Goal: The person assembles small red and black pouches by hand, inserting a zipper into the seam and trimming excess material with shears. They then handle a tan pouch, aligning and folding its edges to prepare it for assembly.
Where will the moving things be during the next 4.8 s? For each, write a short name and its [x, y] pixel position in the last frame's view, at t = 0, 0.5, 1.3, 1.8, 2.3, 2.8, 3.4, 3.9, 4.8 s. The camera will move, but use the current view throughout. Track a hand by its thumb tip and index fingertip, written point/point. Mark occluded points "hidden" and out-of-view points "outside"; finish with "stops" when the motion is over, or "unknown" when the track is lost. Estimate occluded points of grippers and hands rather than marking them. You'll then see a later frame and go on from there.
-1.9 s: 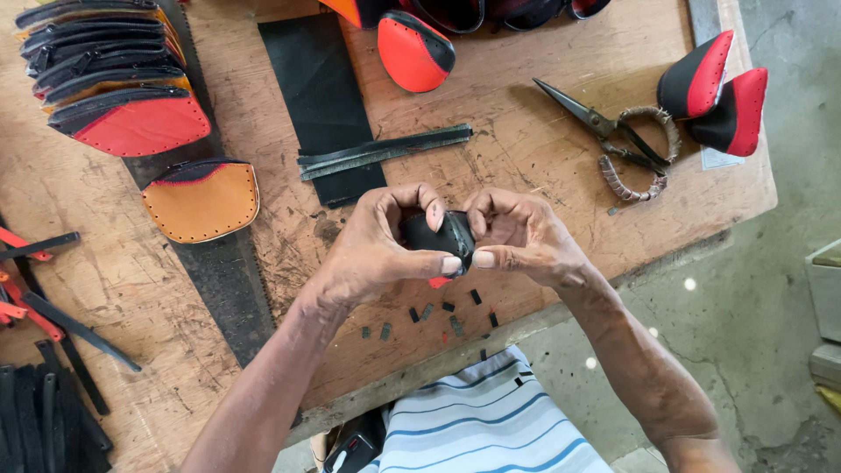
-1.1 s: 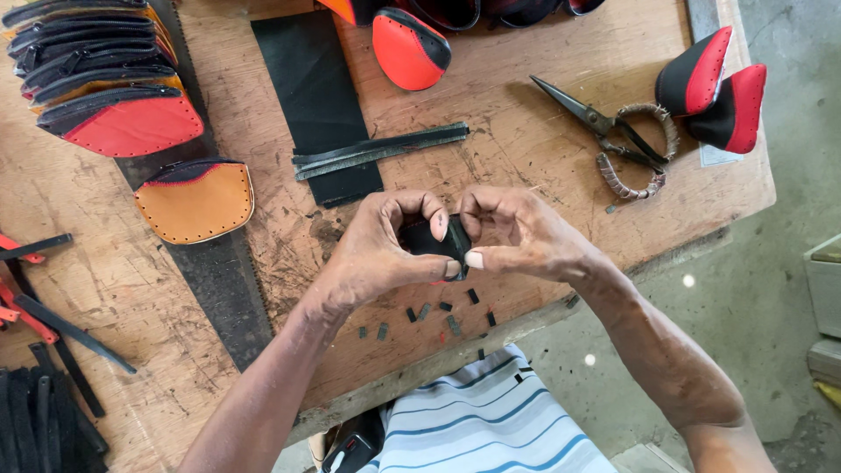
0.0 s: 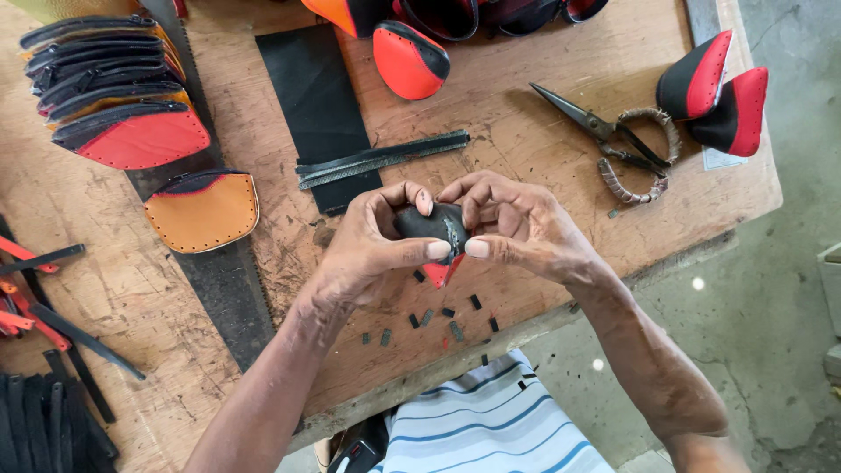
red and black leather pouch: [436, 238] [436, 239] [438, 235] [434, 234] [436, 230] [442, 225] [445, 219] [442, 219] [444, 187]
left hand: [440, 251]/[423, 215] [447, 258]/[427, 218] [440, 251]/[420, 212] [443, 245]/[423, 216] [446, 245]/[424, 199] [441, 234]/[426, 201] [463, 267]/[448, 209] [442, 223]/[438, 199] [437, 218]/[407, 189]
right hand: [472, 253]/[471, 228] [469, 257]/[470, 230] [476, 249]/[470, 225] [461, 247]/[472, 235] [471, 251]/[483, 245] [473, 233]/[479, 232] [476, 263]/[483, 242] [463, 248]/[472, 231] [479, 222]/[488, 168]

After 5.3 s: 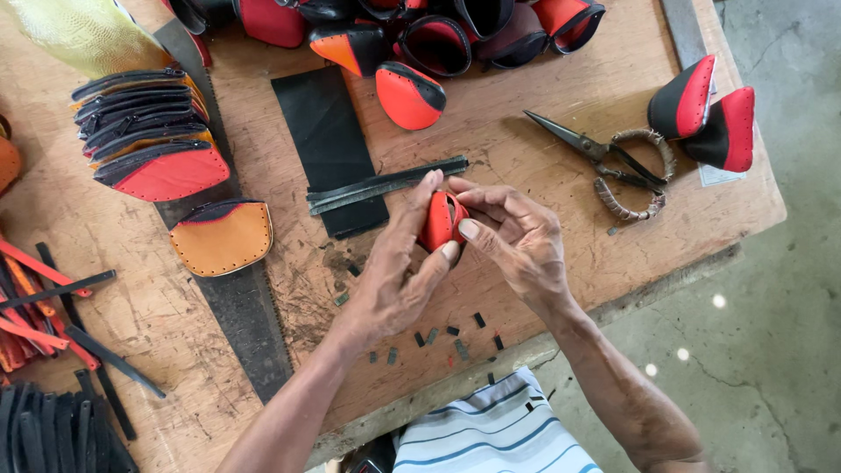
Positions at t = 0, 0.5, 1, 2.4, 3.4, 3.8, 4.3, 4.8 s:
red and black leather pouch: [444, 223] [446, 228] [448, 230] [451, 237] [453, 239] [450, 238] [457, 264] [450, 263]
left hand: [454, 248]/[431, 172] [445, 236]/[435, 178] [447, 241]/[438, 182] [452, 245]/[445, 191] [449, 252]/[449, 191] [468, 275]/[452, 183] [464, 290]/[453, 227] [458, 282]/[459, 240]
right hand: [466, 227]/[464, 199] [462, 231]/[460, 209] [461, 236]/[463, 221] [462, 238]/[471, 236] [468, 245]/[471, 235] [477, 249]/[486, 235] [481, 275]/[483, 246] [478, 275]/[481, 256]

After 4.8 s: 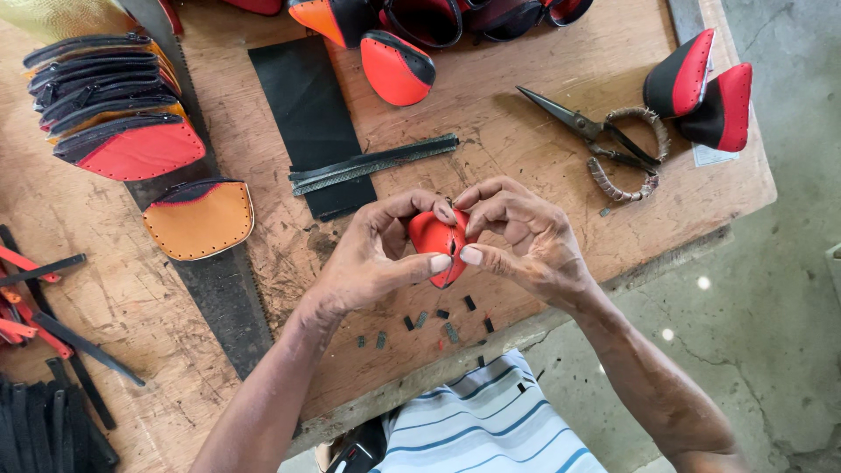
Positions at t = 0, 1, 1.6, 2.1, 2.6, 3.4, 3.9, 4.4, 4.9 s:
red and black leather pouch: [439, 244] [429, 241] [430, 246] [434, 242] [434, 242] [432, 240] [428, 284] [361, 321] [346, 305]
left hand: [448, 264]/[449, 220] [442, 256]/[434, 218] [444, 271]/[439, 234] [449, 265]/[450, 226] [450, 268]/[447, 230] [443, 265]/[421, 204] [447, 266]/[432, 229] [422, 321]/[403, 308] [405, 284]/[384, 279]
right hand: [468, 257]/[472, 237] [457, 256]/[463, 246] [460, 272]/[462, 256] [466, 263]/[468, 252] [462, 268]/[469, 260] [464, 303]/[456, 208] [500, 323]/[448, 246] [351, 186]/[305, 174] [295, 179]/[284, 171]

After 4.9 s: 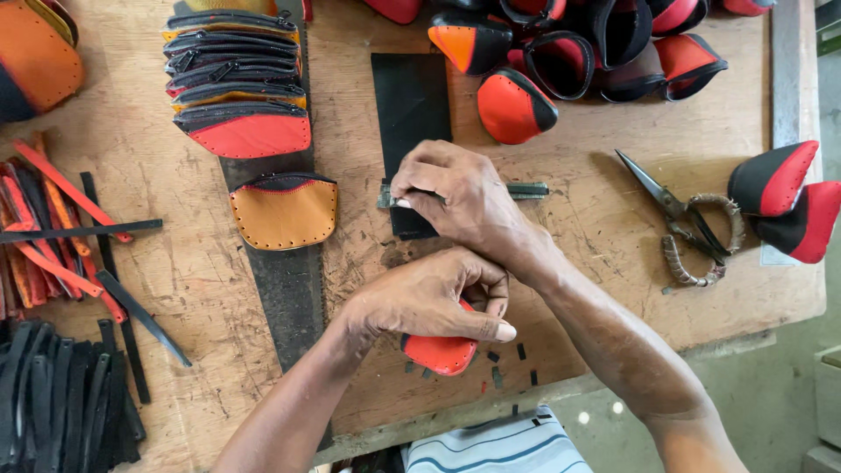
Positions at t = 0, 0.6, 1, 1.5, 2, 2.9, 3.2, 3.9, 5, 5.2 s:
red and black leather pouch: [440, 346] [459, 284] [460, 261] [473, 258] [529, 245] [515, 236] [469, 221] [534, 253] stops
thin black leather strip: hidden [431, 175] [574, 183] [576, 220] [577, 253] [534, 241] [537, 212] [595, 283] [601, 266] [587, 270]
left hand: [510, 342]/[480, 327] [482, 234]/[456, 219] [472, 207]/[446, 165] [484, 216]/[486, 183] [511, 256]/[527, 218] [497, 228]/[493, 231] [450, 184]/[449, 200] [517, 264]/[513, 236] [521, 267]/[529, 233] [520, 268]/[531, 233]
right hand: [405, 201]/[400, 192] [458, 164]/[467, 157] [641, 117]/[657, 121] [611, 209]/[615, 197] [561, 266]/[561, 244] [552, 257]/[553, 238] [608, 229]/[617, 218] [594, 291]/[591, 280] [571, 277]/[572, 262] [560, 279]/[573, 272]

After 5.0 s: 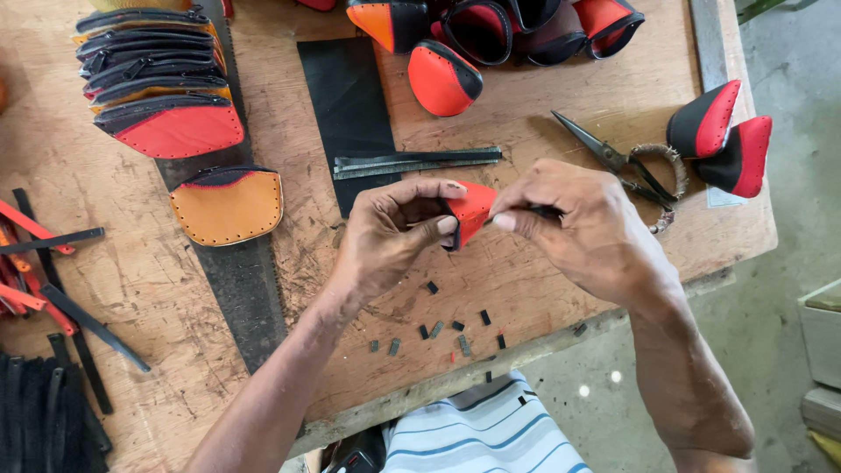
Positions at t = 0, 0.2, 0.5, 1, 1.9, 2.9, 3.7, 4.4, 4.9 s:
red and black leather pouch: [467, 212] [467, 211] [465, 211] [470, 210] [466, 211] [465, 210] [466, 217] [471, 221] [468, 229]
thin black leather strip: [526, 210] [515, 216] [511, 212] [511, 217] [510, 228] [495, 215] [505, 228] stops
left hand: [456, 225]/[461, 191] [457, 227]/[463, 191] [458, 227]/[464, 191] [460, 230]/[467, 193] [468, 232]/[449, 214] [466, 225]/[439, 212] [468, 236]/[451, 205] [469, 258]/[448, 214] [470, 262]/[436, 217]
right hand: [499, 225]/[499, 210] [490, 228]/[503, 221] [483, 225]/[500, 214] [484, 227]/[508, 218] [505, 250]/[518, 234] [511, 211]/[510, 204] [524, 226]/[529, 218] [500, 239]/[508, 226] [521, 230]/[523, 220]

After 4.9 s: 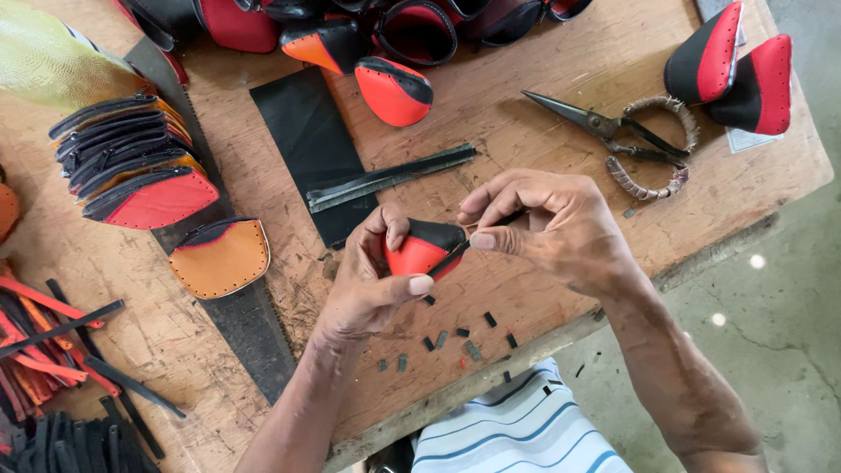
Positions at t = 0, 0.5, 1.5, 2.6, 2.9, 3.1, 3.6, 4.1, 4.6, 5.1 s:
red and black leather pouch: [426, 251] [424, 253] [423, 258] [407, 247] [406, 249] [406, 257] [407, 269] [404, 276] [449, 258] [457, 272]
thin black leather strip: [463, 248] [461, 250] [459, 260] [454, 259] [453, 265] [448, 267] [443, 274] [439, 285] [456, 259] [460, 273]
left hand: [430, 285]/[395, 243] [426, 290]/[393, 246] [425, 297]/[388, 258] [428, 273]/[384, 235] [425, 279]/[377, 240] [416, 292]/[377, 245] [408, 310]/[370, 259] [397, 329]/[367, 268] [471, 301]/[438, 269] [467, 317]/[431, 272]
right hand: [476, 244]/[479, 232] [479, 248]/[481, 234] [472, 250]/[478, 240] [472, 257]/[475, 247] [470, 267]/[478, 261] [464, 259]/[474, 252] [453, 267]/[457, 260] [448, 290]/[455, 265] [469, 265]/[473, 255] [474, 249]/[481, 248]

